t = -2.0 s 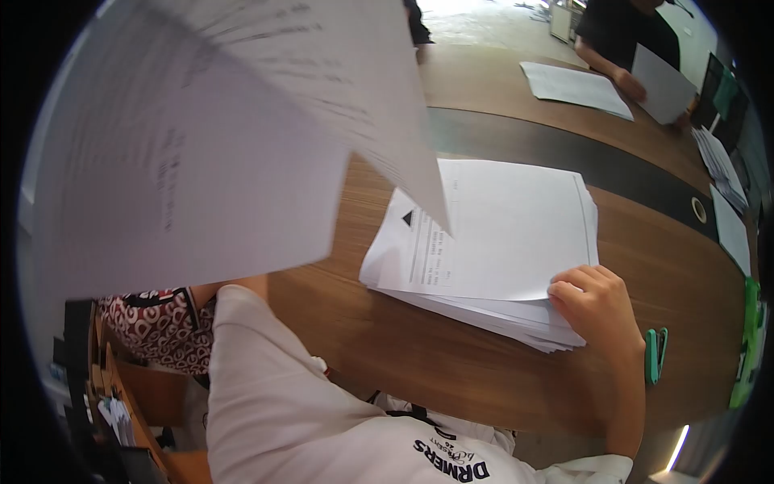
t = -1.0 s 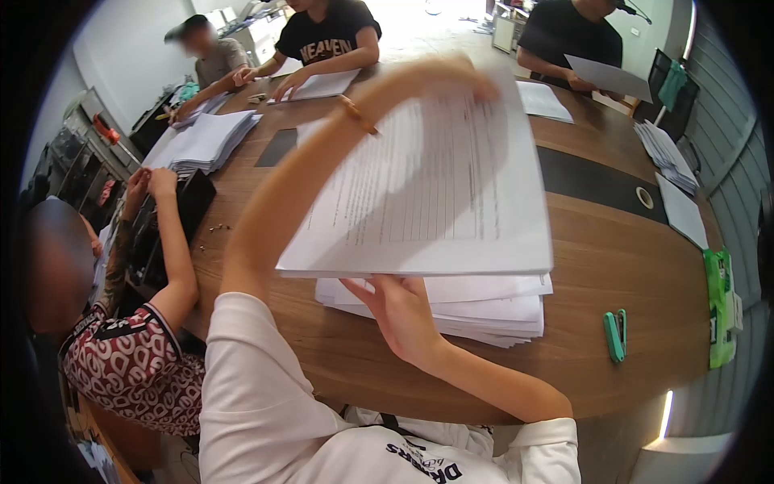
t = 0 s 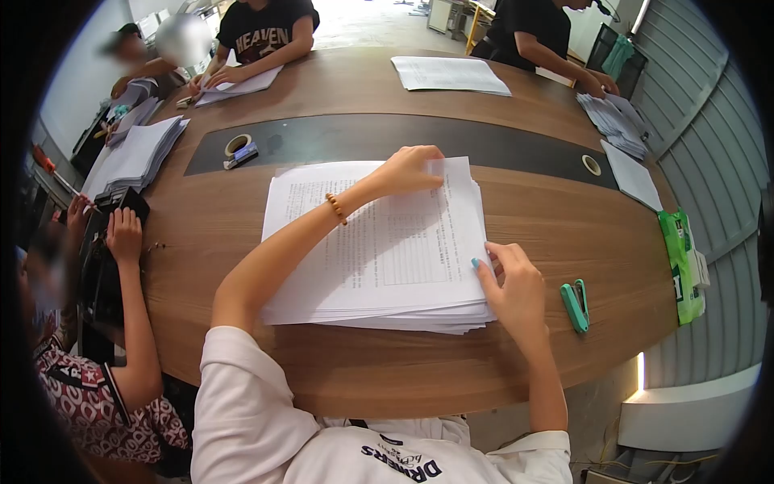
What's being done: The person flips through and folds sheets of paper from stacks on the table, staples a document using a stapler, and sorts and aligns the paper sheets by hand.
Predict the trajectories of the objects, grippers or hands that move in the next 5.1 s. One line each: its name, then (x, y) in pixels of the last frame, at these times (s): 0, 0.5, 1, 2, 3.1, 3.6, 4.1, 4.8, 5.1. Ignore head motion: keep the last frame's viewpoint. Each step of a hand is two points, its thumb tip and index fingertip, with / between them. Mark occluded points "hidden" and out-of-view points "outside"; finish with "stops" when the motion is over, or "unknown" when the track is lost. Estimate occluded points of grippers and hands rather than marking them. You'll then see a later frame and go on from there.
bundle of printed paper sheets: (381, 248) (390, 249) (399, 243) (403, 249) (384, 264) (383, 254) (378, 247) (392, 239) (390, 238)
left hand: (436, 181)/(439, 161) (434, 184)/(440, 171) (411, 204)/(401, 187) (414, 206)/(423, 191) (419, 209)/(426, 196) (419, 193)/(428, 174) (413, 190)/(412, 180) (399, 200)/(398, 185) (400, 198)/(398, 184)
right hand: (485, 262)/(493, 247) (486, 198)/(493, 175) (473, 209)/(481, 179) (462, 204)/(460, 187) (467, 197)/(458, 171) (465, 192)/(466, 171) (453, 185)/(449, 180) (452, 199)/(461, 173) (454, 193)/(456, 175)

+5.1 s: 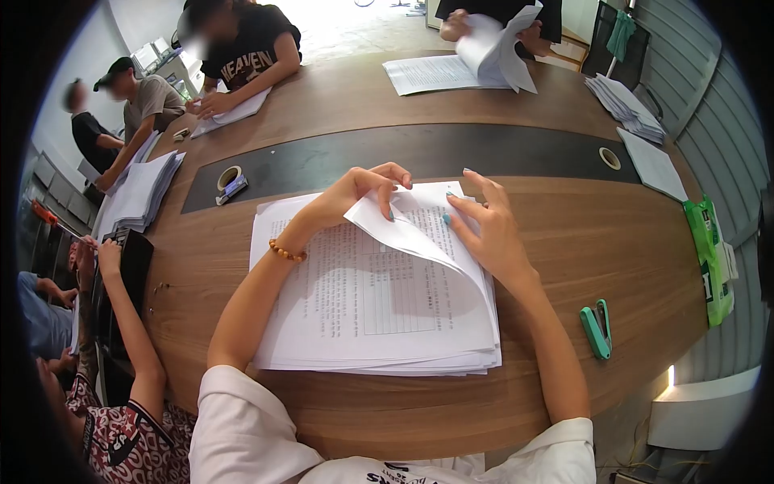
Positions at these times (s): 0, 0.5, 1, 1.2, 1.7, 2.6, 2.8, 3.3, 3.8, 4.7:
left hand: (387, 237)/(385, 220) (390, 237)/(389, 221) (387, 242)/(389, 220) (391, 238)/(392, 220) (399, 227)/(413, 203) (392, 201)/(405, 186) (389, 197)/(401, 184) (391, 199)/(404, 185) (397, 202)/(407, 188) (410, 223)/(430, 178)
right hand: (453, 221)/(454, 199) (453, 216)/(448, 201) (454, 213)/(472, 157) (453, 214)/(468, 163) (460, 209)/(455, 187) (472, 188)/(470, 173) (465, 186)/(467, 175) (463, 190)/(466, 179) (466, 191)/(469, 179) (481, 200)/(475, 182)

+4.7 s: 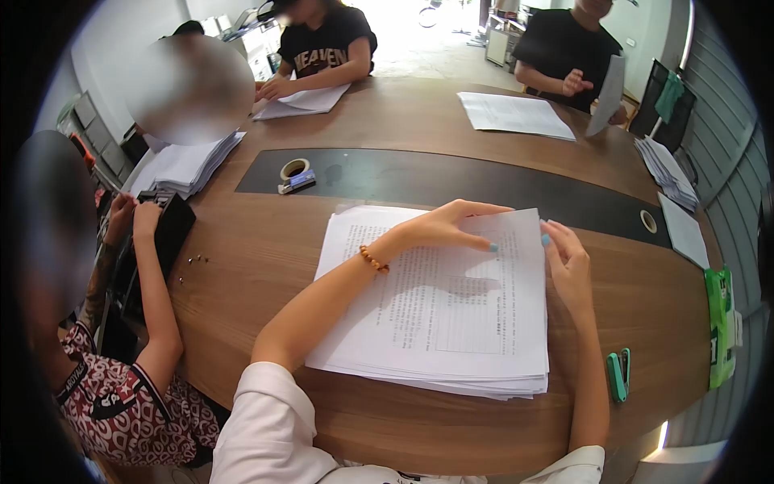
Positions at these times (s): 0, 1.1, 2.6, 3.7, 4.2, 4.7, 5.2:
bundle of printed paper sheets: (441, 302) (453, 311) (458, 309) (455, 305) (460, 309) stops
left hand: (490, 252)/(510, 215) (482, 262)/(489, 251) (474, 263)/(481, 251) (469, 257)/(468, 244) (476, 255)/(471, 234) (473, 260)/(469, 238) (465, 254)/(461, 233)
right hand: (548, 242)/(544, 226) (539, 242)/(536, 229) (527, 254)/(525, 242) (544, 232)/(542, 208) (524, 247)/(534, 228) (527, 235)/(527, 232) (562, 226)/(557, 224)

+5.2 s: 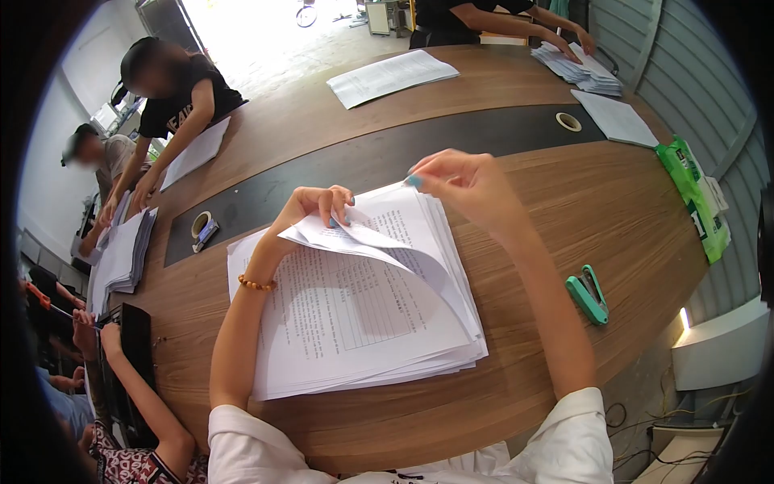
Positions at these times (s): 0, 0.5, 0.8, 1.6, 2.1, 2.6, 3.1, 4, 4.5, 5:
bundle of printed paper sheets: (354, 302) (354, 305) (350, 303) (350, 297) (349, 297) (336, 287) (337, 284) (172, 279) (170, 284) (171, 287)
left hand: (332, 247)/(325, 228) (342, 243)/(329, 229) (341, 245)/(326, 228) (336, 245)/(329, 230) (338, 243)/(328, 233) (301, 244)/(307, 227) (294, 239)/(308, 225) (179, 179)/(190, 176) (169, 191)/(177, 192) (177, 203)/(182, 207)
right hand: (419, 174)/(419, 173) (402, 206)/(400, 202) (404, 205)/(405, 204) (404, 223)/(412, 186) (401, 213)/(408, 191) (364, 144)/(362, 152) (389, 189)/(396, 181) (387, 147)/(337, 177) (361, 221)/(346, 220) (365, 295)/(343, 273)

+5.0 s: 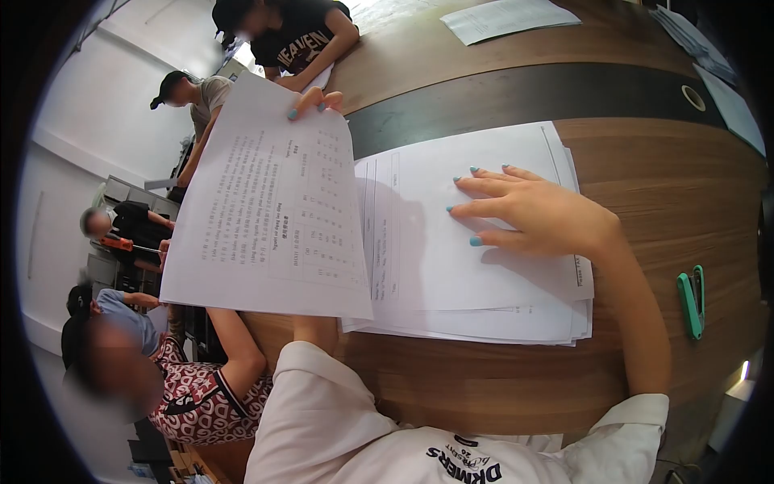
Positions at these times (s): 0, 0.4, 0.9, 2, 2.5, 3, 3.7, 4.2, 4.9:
bundle of printed paper sheets: (269, 212) (395, 205) (423, 215) (229, 244) (411, 210) (367, 224) (250, 220) (236, 230) (222, 244)
single printed paper sheet: hidden hidden hidden hidden (475, 254) (483, 216) (478, 206) (509, 179) (468, 275)
left hand: (280, 130)/(286, 134) (341, 114)/(345, 119) (389, 126)/(379, 124) (285, 136)/(282, 138) (356, 110)/(353, 110) (295, 153)/(312, 135) (194, 166)/(188, 158) (177, 173)/(168, 169) (152, 138)/(151, 127)
right hand: (481, 240)/(461, 212) (484, 226)/(464, 201) (544, 114)/(526, 122) (567, 158)/(557, 147) (513, 53)/(451, 105) (554, 187)/(541, 160) (600, 178)/(580, 152) (648, 142)/(633, 115) (536, 340)/(514, 331)

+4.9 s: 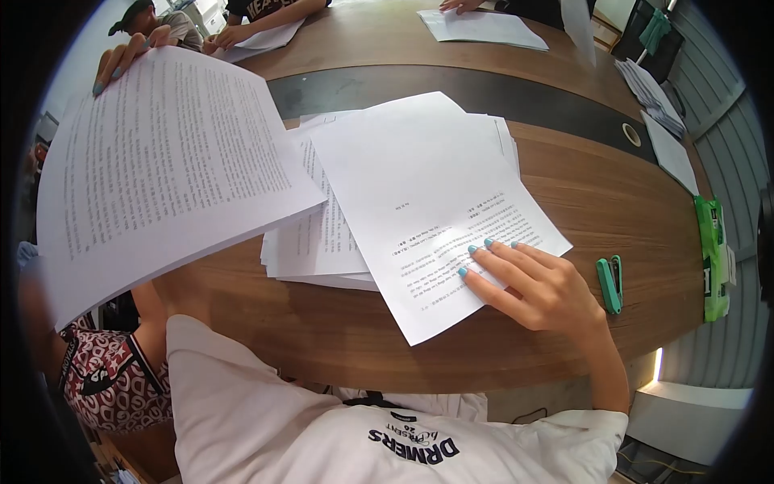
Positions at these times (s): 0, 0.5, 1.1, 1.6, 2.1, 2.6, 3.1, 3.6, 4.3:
bundle of printed paper sheets: (163, 169) (161, 163) (386, 133) (402, 207) (407, 207) (405, 201) (428, 204) (313, 177) (381, 132)
single printed paper sheet: (438, 218) (442, 211) (595, 190) (584, 209) (607, 208) (607, 208) (607, 208) (640, 164) hidden
left hand: (137, 27)/(143, 15) outside (356, 6)/(372, 8) (416, 133)/(422, 118) (426, 136)/(437, 119) (418, 147)/(435, 130) (426, 128)/(436, 97) (291, 41)/(313, 24) (347, 53)/(359, 26)
right hand: (491, 286)/(474, 275) (556, 244)/(554, 221) (650, 224)/(647, 213) (639, 240)/(637, 231) (581, 224)/(570, 217) (503, 163)/(498, 171) (556, 169)/(537, 160) (688, 152)/(693, 142) (497, 84)/(476, 78)

